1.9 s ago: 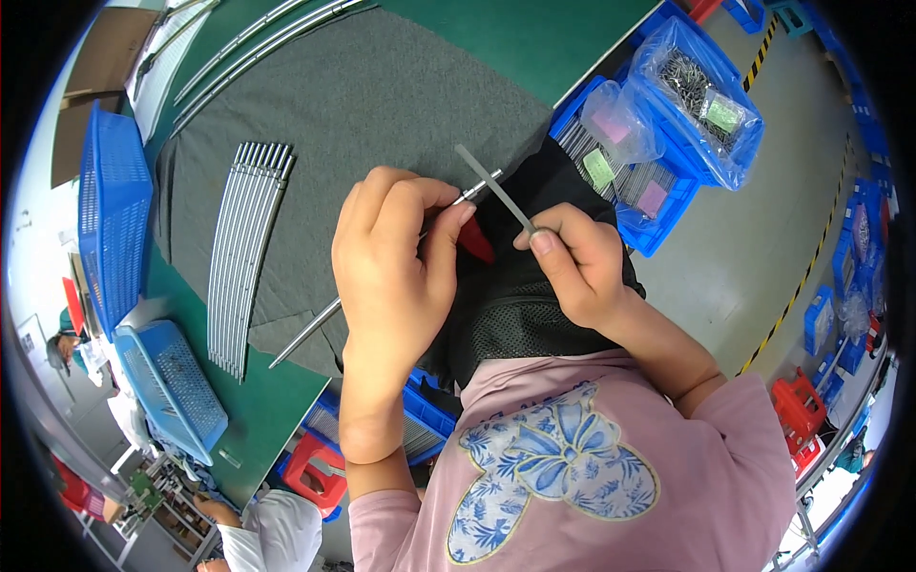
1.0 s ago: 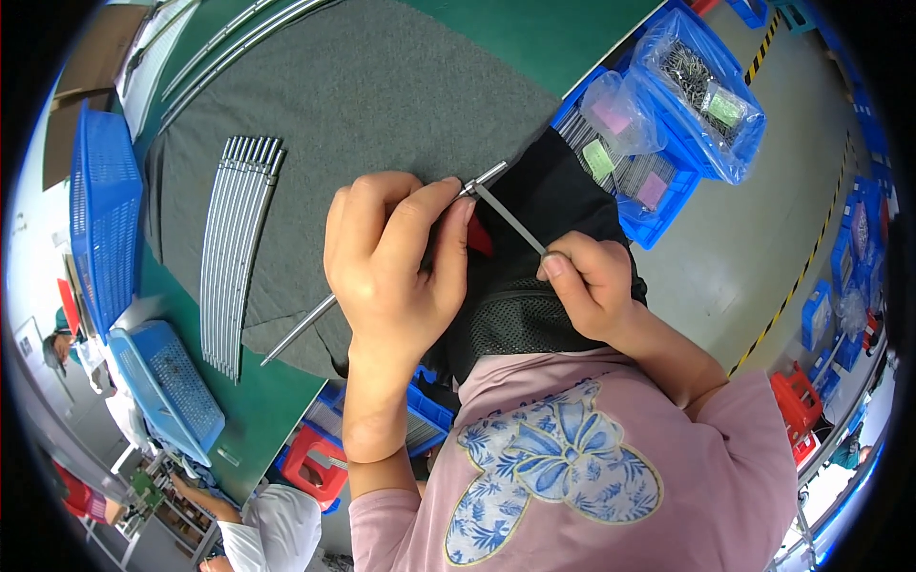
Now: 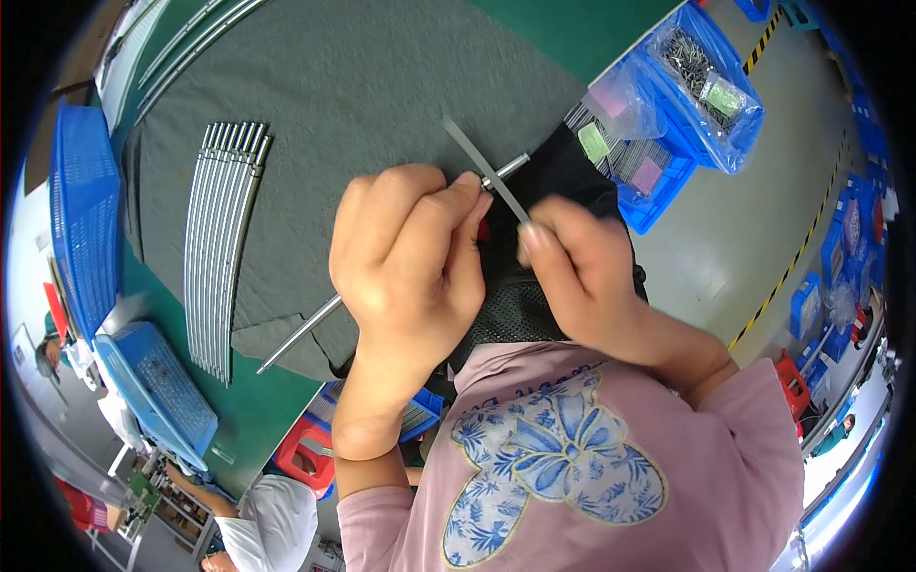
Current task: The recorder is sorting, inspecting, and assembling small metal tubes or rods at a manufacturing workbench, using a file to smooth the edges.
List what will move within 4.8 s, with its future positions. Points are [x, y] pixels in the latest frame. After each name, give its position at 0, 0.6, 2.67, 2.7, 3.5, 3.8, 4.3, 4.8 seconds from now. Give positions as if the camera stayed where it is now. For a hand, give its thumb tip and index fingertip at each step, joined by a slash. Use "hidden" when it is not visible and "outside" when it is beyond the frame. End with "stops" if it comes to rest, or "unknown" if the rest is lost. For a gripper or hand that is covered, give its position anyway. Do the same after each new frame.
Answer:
flat metal hand file: [488, 173] [485, 172] [459, 158] [452, 145] [520, 217] [600, 97] [573, 113] [541, 133]
left hand: [473, 201]/[468, 190] [470, 204]/[466, 197] [465, 198]/[458, 201] [466, 200]/[459, 203] [462, 201]/[455, 197] [454, 195]/[442, 188] [454, 198]/[444, 192] [457, 193]/[453, 185]
right hand: [521, 236]/[521, 243] [511, 228]/[510, 235] [509, 222]/[506, 223] [501, 217]/[499, 219] [546, 251]/[544, 253] [564, 146]/[562, 129] [472, 174]/[498, 182] [575, 189]/[559, 211]

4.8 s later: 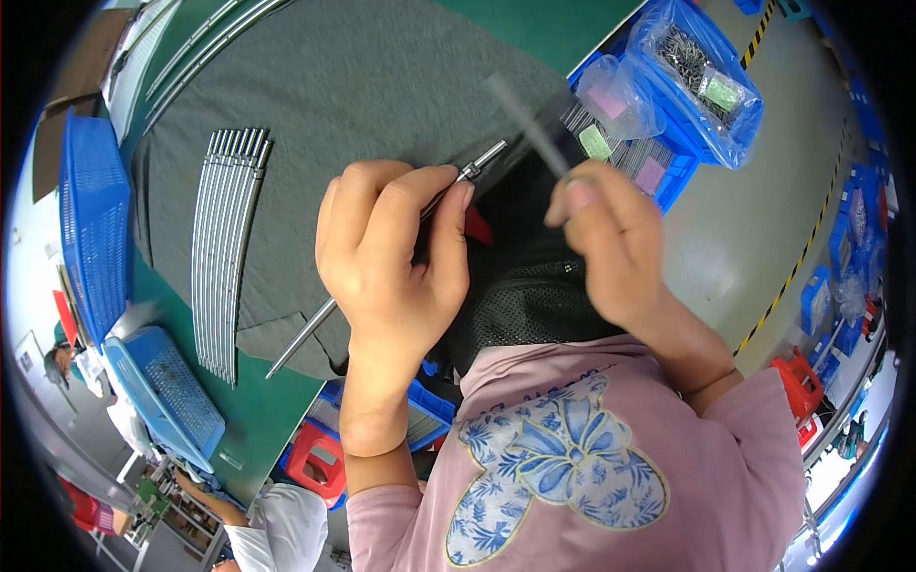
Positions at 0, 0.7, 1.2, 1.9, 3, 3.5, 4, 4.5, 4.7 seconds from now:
flat metal hand file: [531, 130] [454, 144] [487, 174] [458, 145] [444, 139] [520, 218] [559, 77] [628, 104] [647, 113]
steel rod with collar: [382, 253] [388, 256] [389, 260] [393, 259] [391, 257] [388, 257] [383, 260] [378, 258] [372, 280]
left hand: [451, 192]/[445, 183] [458, 193]/[452, 184] [463, 193]/[455, 195] [461, 194]/[454, 202] [461, 194]/[453, 205] [458, 194]/[449, 196] [450, 203]/[439, 202] [451, 189]/[444, 185] [463, 203]/[450, 196]
right hand: [566, 184]/[553, 207] [508, 200]/[500, 239] [512, 219]/[513, 255] [508, 203]/[499, 249] [501, 200]/[495, 244] [556, 251]/[554, 290] [526, 150]/[533, 154] [524, 121]/[560, 121] [607, 149]/[618, 147]

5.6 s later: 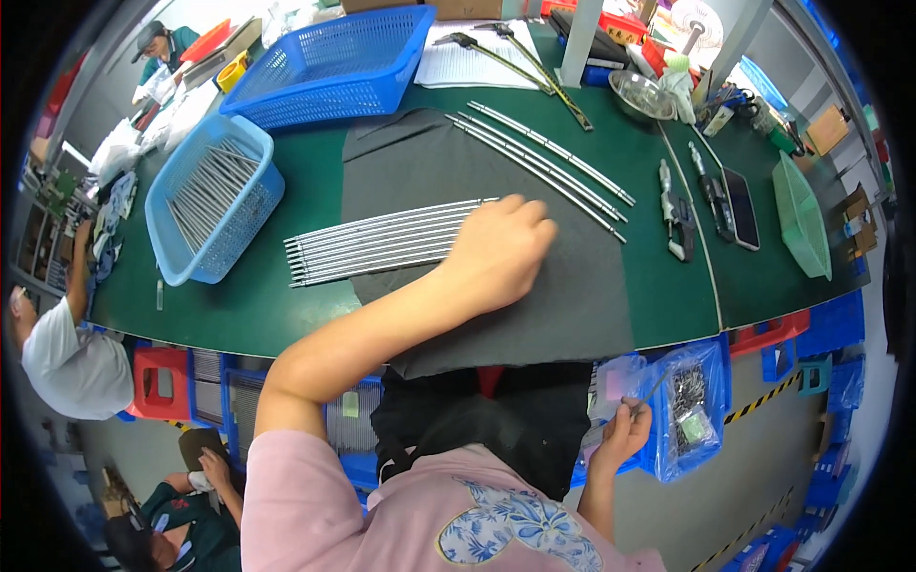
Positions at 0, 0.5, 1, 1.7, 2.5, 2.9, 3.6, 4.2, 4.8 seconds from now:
flat metal hand file: [653, 392] [627, 385] [627, 347] [628, 344] [592, 356] [573, 357] [575, 328] [592, 346] [575, 344]
steel rod with collar: [394, 266] [402, 268] [439, 313] [483, 352] [498, 350] stops
left hand: [532, 251]/[535, 237] [471, 262]/[466, 254] [491, 324]/[490, 311] [557, 357]/[568, 346] [559, 354]/[569, 344] [558, 355]/[565, 346] [557, 356]/[566, 348] [565, 364]/[577, 359] [556, 360]/[565, 352]
right hand: [618, 406]/[622, 402] [613, 406]/[606, 402] [616, 378]/[621, 367] [619, 387]/[630, 358] [592, 406]/[604, 371] [572, 416]/[585, 378] [563, 406]/[577, 357] [580, 411]/[591, 368] [579, 417]/[583, 368]

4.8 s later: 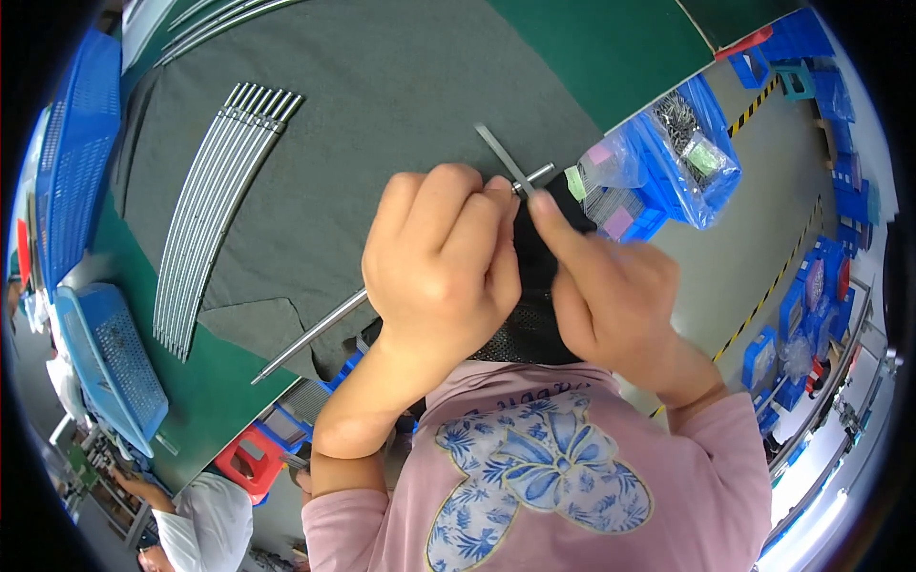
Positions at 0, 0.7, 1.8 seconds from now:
flat metal hand file: [510, 164] [498, 146] [505, 168]
right hand: [576, 259]/[542, 199] [546, 261]/[527, 196] [529, 233]/[516, 188]

